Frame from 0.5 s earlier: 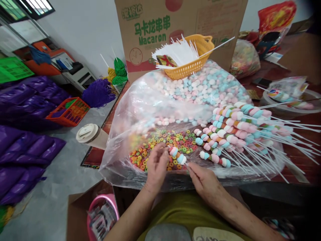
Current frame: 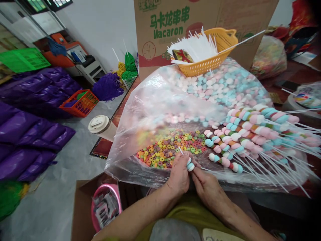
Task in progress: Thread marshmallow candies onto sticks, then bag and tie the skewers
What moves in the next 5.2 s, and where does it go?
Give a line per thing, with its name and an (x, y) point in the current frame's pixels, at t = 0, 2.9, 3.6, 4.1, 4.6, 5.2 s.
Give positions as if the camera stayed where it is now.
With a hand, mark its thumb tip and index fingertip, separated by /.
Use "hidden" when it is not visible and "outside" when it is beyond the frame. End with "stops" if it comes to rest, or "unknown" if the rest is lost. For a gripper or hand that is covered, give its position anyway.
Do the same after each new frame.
marshmallow candy skewer: (189, 165) (194, 159) (200, 147) (198, 166) (195, 164) (191, 162)
white marshmallow: hidden hidden (195, 158) (176, 149) (178, 149) (180, 151)
large translucent plastic bag: (160, 110) (167, 112) (165, 109) stops
left hand: (187, 152)/(190, 155) (178, 131)/(176, 129) (199, 165)/(196, 154) (182, 152)/(177, 146) (181, 154)/(178, 146) (179, 158)/(179, 148)
right hand: (192, 172)/(186, 172) (197, 167)/(199, 173) (198, 158)/(197, 157) (212, 180)/(211, 186) (208, 177)/(205, 181) (206, 176)/(203, 179)

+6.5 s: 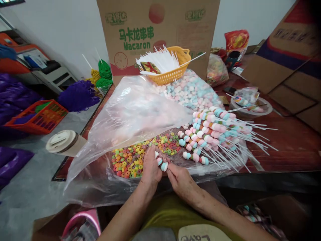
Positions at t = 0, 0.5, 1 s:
marshmallow candy skewer: (161, 163) (197, 155) (194, 157)
large translucent plastic bag: (138, 115) (138, 115) (137, 101)
left hand: (154, 143)/(157, 150) (165, 152)/(166, 149) (144, 113)/(147, 98)
right hand: (169, 170)/(166, 176) (210, 160)/(204, 159) (173, 123)/(166, 112)

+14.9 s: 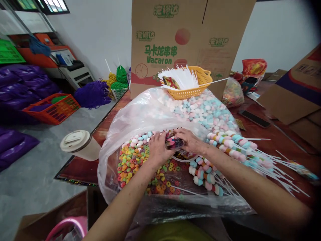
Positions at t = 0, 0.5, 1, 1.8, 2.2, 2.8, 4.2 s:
stack of printed clear candy bags: (174, 141) (171, 145) (175, 137) (147, 164) (154, 161) (162, 172) (152, 183)
left hand: (174, 148)/(167, 133) (169, 148)/(169, 138) (175, 143)/(174, 134) (142, 164)/(134, 158) (150, 162)/(141, 157) (165, 178)/(164, 164) (158, 185)/(158, 175)

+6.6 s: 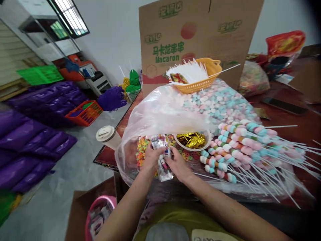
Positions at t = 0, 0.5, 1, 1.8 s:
stack of printed clear candy bags: (162, 157) (155, 152) (163, 152) (163, 153)
left hand: (167, 147)/(160, 141) (153, 146)/(157, 143) (162, 146)/(160, 140) (156, 148)/(155, 142)
right hand: (166, 157)/(165, 147) (159, 170)/(158, 151) (163, 163)/(167, 145) (168, 153)/(172, 152)

